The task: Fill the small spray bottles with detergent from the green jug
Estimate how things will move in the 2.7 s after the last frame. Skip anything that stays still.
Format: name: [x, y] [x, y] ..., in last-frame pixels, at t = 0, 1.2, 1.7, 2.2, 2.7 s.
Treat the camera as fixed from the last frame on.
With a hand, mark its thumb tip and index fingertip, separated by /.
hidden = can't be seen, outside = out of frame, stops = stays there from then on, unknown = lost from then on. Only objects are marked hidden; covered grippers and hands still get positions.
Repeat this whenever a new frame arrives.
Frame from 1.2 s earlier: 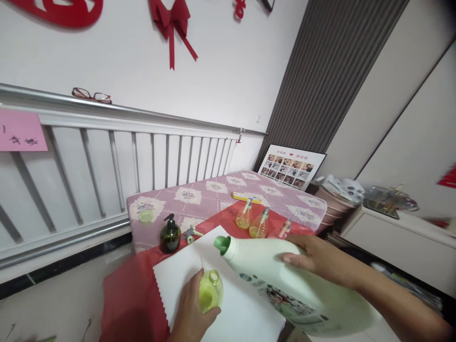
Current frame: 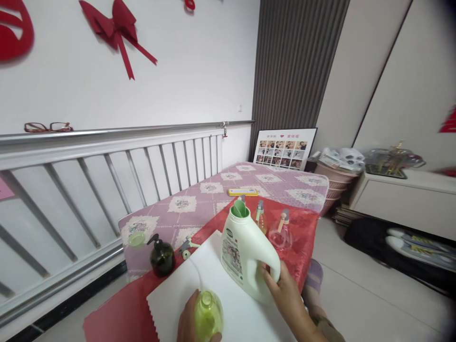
pale green detergent jug: [247, 254] [249, 244] stops
grey spray head with dip tube: [186, 248] [185, 246] [187, 245] [199, 218] [221, 245]
right hand: [261, 265]/[264, 264] [183, 249]/[186, 246] [182, 246]/[185, 244] [190, 229]/[199, 222] [211, 260]/[222, 253]

